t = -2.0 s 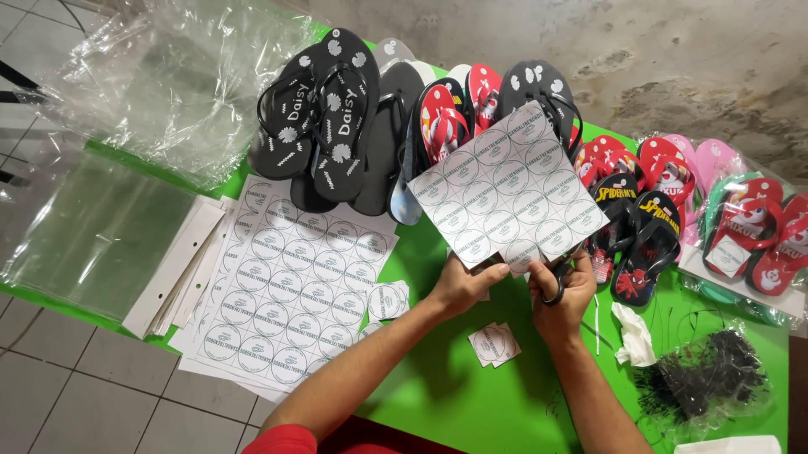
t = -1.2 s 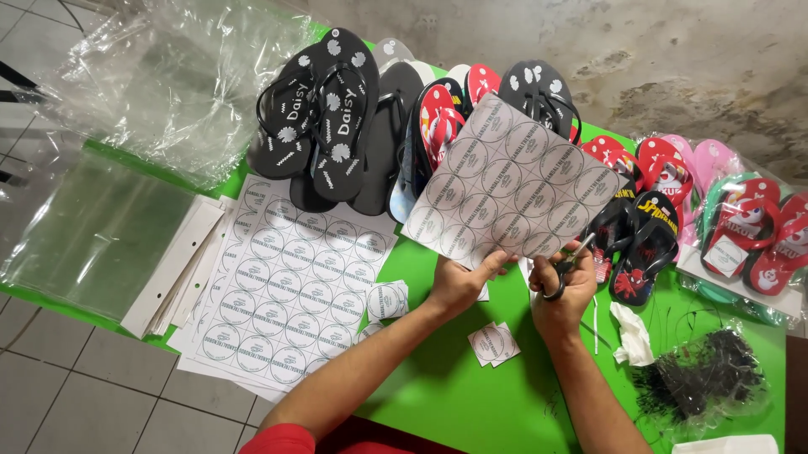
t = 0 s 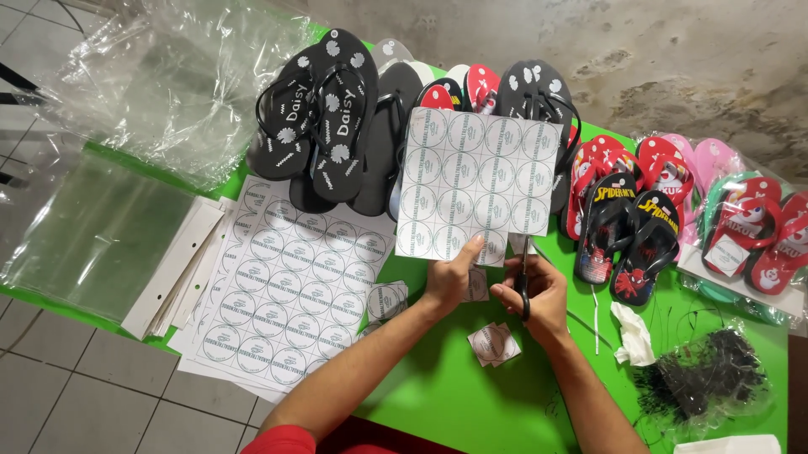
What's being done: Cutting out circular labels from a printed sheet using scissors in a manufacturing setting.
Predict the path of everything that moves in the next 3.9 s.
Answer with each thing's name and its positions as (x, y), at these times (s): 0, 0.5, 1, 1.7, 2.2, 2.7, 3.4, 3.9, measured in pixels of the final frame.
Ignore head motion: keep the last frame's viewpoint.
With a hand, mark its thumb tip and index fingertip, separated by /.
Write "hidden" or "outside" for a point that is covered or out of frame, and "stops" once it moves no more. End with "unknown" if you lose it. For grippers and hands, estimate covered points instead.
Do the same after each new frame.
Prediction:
printed sheet of circular labels: (478, 183) (486, 191) (495, 199) (495, 202) stops
left hand: (477, 260)/(472, 252) (497, 257)/(492, 248) (499, 246)/(488, 233) (502, 255)/(493, 245) (500, 252)/(492, 237) (500, 254)/(493, 240) (507, 260)/(503, 249) (504, 254)/(498, 243)
right hand: (491, 289)/(507, 266) (492, 286)/(510, 263) (498, 284)/(521, 260) stops

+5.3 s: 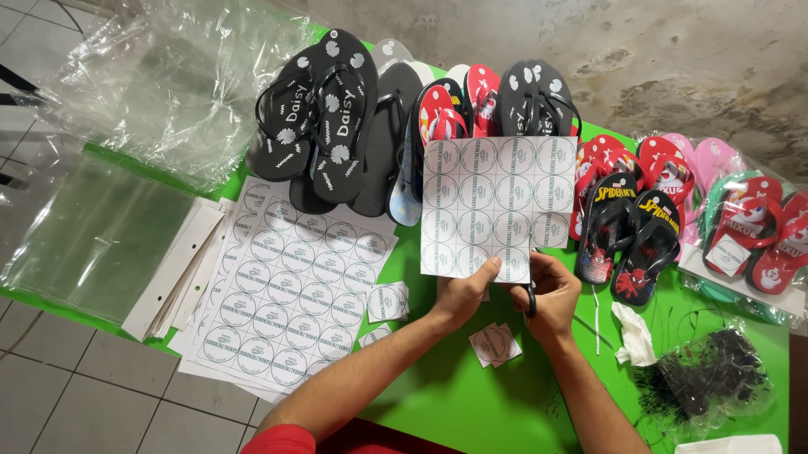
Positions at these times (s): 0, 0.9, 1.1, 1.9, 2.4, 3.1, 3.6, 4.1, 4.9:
right hand: (500, 286)/(522, 255) (502, 288)/(523, 256) (502, 287)/(523, 255) (507, 288)/(532, 273) (508, 288)/(529, 277) stops

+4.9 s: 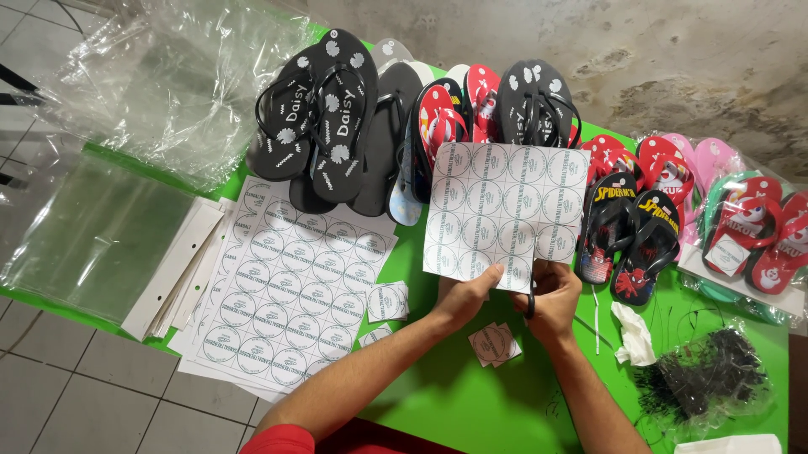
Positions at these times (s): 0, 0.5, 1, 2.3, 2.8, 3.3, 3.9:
left hand: (506, 260)/(503, 253) (509, 265)/(505, 259) (512, 264)/(509, 260) (511, 268)/(508, 266) stops

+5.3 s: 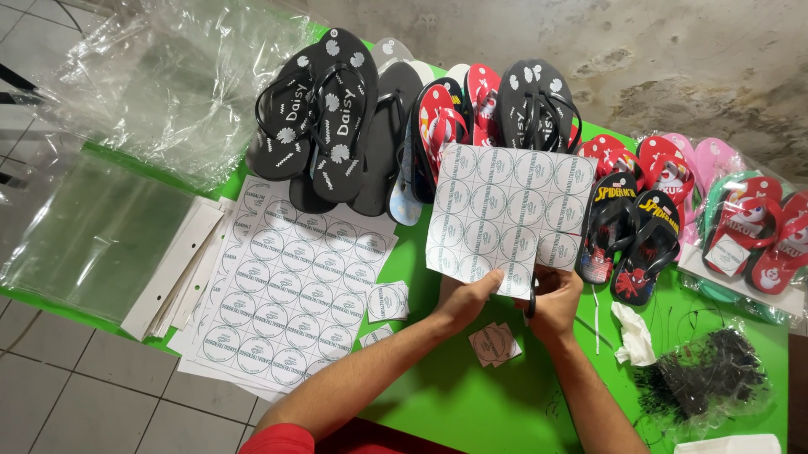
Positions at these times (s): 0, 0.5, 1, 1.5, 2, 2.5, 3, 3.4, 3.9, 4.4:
black-handled scissors: (533, 296) (531, 297) (531, 296) (531, 296) (533, 296) (533, 296) (534, 294) (533, 295) (535, 293) (515, 302)
small square-cut label with green circle: hidden hidden hidden hidden hidden hidden (557, 256) (557, 256) (554, 255) (536, 260)
left hand: (511, 269)/(508, 272) (515, 267)/(509, 276) (515, 268)/(510, 270) (516, 268)/(515, 269) (517, 270)/(518, 271) (515, 271)/(514, 268) (515, 272)/(511, 273) (518, 272)/(508, 275) (513, 273)/(514, 274) (496, 258)/(489, 239)
right hand: (496, 286)/(527, 261) (491, 283)/(525, 249) (493, 281)/(526, 246) (494, 280)/(526, 246) (495, 280)/(528, 250) (494, 281)/(527, 253) (496, 281)/(529, 256) (498, 277)/(530, 263) (497, 275)/(527, 265) (488, 312)/(504, 308)

